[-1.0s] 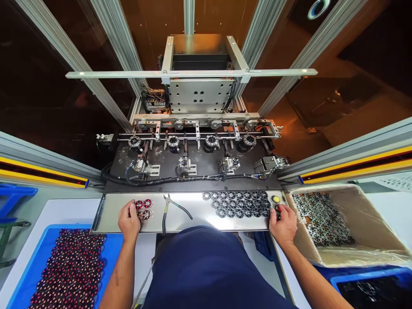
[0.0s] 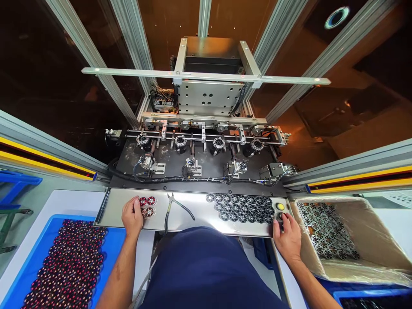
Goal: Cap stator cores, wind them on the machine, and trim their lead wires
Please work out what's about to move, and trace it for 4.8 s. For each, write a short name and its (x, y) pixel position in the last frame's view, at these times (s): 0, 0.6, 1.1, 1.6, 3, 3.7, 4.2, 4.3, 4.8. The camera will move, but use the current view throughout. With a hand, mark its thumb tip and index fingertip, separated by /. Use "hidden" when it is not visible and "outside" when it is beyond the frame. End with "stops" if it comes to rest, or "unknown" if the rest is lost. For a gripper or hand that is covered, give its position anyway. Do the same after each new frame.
left hand: (140, 200)/(139, 198) (139, 200)/(138, 198) (137, 201)/(138, 198) (117, 220)/(117, 212) (146, 151)/(145, 140) (145, 147)/(142, 138) (180, 153)/(180, 143) (182, 154)/(182, 141) (182, 156)/(184, 142)
right hand: (275, 221)/(279, 214) (282, 226)/(284, 217) (283, 216)/(282, 209) unknown

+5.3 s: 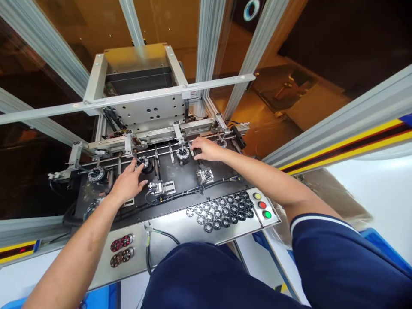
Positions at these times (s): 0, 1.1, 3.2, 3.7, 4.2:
left hand: (145, 180)/(143, 165) (182, 172)/(185, 154) (217, 160)/(224, 144) (219, 159)/(224, 143) (214, 160)/(223, 145)
right hand: (196, 158)/(191, 151) (184, 145)/(187, 143) unknown

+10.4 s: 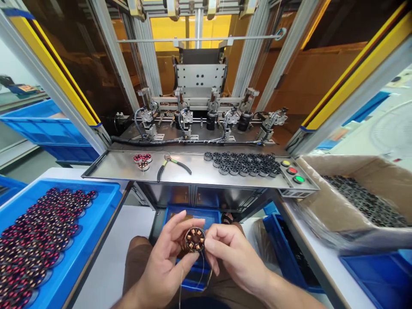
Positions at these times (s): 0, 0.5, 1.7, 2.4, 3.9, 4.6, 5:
copper-wound stator: (194, 240) (190, 241) (198, 250) (200, 252) (193, 255) (207, 267) (207, 261)
left hand: (194, 252)/(183, 214) (192, 252)/(176, 212) (201, 258)/(194, 235) (201, 260)/(199, 240) (196, 265)/(200, 242) (210, 289)/(211, 251) (215, 287)/(212, 248)
right hand: (208, 241)/(212, 253) (212, 275)/(215, 268) (209, 254)/(213, 250) (213, 231)/(214, 244) (212, 256)/(211, 259) (223, 307)/(217, 270) (222, 276)/(221, 277)

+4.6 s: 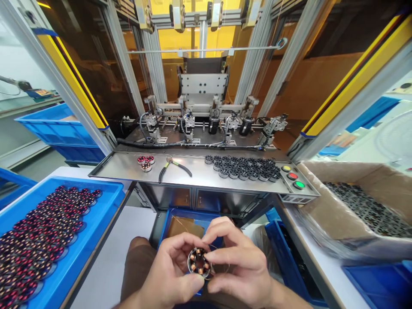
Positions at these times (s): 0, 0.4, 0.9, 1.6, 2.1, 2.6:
copper-wound stator: (200, 262) (201, 256) (199, 250) (200, 241) stops
left hand: (202, 282)/(206, 249) (206, 281)/(206, 246) (208, 263)/(196, 241) (192, 249)/(202, 237) (177, 269)/(183, 251) (199, 261)/(199, 241)
right hand: (213, 298)/(207, 262) (214, 271)/(212, 269) (214, 253)/(211, 255) (216, 244)/(212, 249) (216, 245)/(214, 251) (219, 246)/(215, 252)

